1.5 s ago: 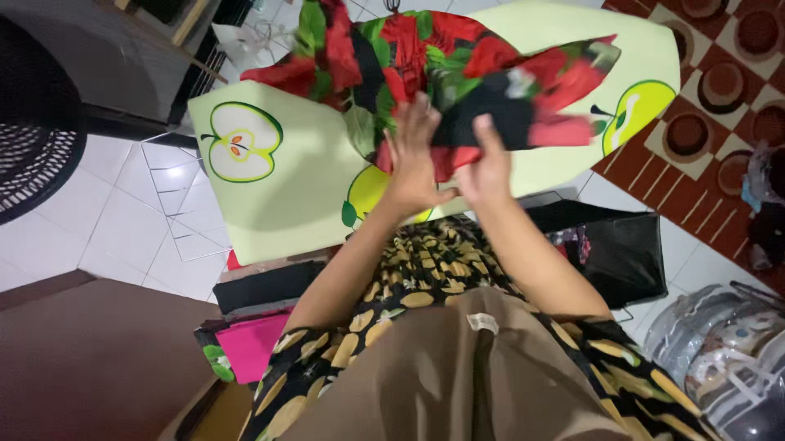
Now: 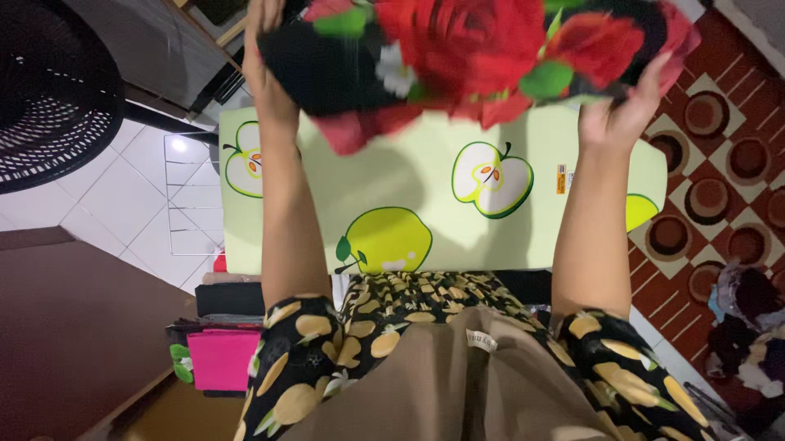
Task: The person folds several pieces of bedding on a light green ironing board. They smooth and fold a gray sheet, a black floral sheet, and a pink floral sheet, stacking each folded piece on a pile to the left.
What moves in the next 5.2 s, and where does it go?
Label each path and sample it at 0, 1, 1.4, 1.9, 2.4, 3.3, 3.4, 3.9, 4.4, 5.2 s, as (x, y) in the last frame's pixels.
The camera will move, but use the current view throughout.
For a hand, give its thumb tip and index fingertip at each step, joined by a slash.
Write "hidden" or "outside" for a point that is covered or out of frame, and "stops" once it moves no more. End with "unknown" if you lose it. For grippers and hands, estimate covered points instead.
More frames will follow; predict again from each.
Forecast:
black sheet with red roses: (472, 55) (447, 89) (421, 158) (418, 162) (409, 169) (411, 223) (407, 207) (419, 174) (435, 166) (445, 152)
left hand: (278, 49)/(265, 5) (249, 85)/(263, 92) (300, 178)/(296, 185) (320, 230)/(307, 220) (394, 204)/(381, 170) (329, 190)/(310, 161) (320, 178)/(297, 152) (382, 230)/(372, 195) (364, 261)/(385, 234) (330, 173)/(326, 170)
right hand: (664, 56)/(647, 27) (649, 60)/(637, 47) (563, 195)/(557, 193) (541, 193)/(551, 197) (408, 207)/(408, 179) (473, 163)/(488, 132) (475, 148)/(494, 121) (463, 210)/(477, 176) (516, 248)/(504, 221) (557, 150)/(553, 156)

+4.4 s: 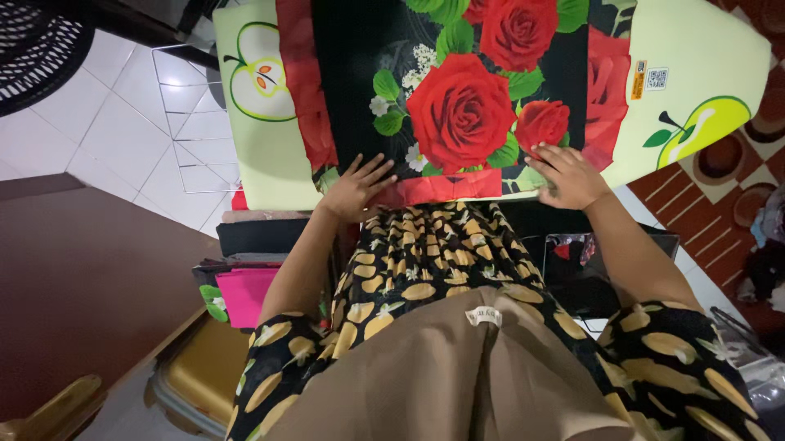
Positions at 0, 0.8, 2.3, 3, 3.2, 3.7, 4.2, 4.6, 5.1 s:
black sheet with red roses: (451, 96) (464, 78) (438, 98) (445, 101) (446, 108) (444, 98) (436, 103) (431, 103) (442, 99)
left hand: (375, 206)/(396, 176) (334, 109)/(329, 106) (344, 172)/(352, 142) (327, 204)/(353, 187) (324, 206)/(339, 195) (300, 127)/(289, 120) (430, 141)/(428, 103) (346, 125)/(322, 96) (377, 185)/(374, 140)
right hand: (542, 187)/(530, 158) (598, 69)/(591, 78) (531, 160)/(524, 124) (590, 179)/(572, 173) (605, 187)/(593, 182) (603, 88)/(605, 79) (428, 128)/(431, 91) (515, 99)/(545, 66) (508, 149)/(517, 107)

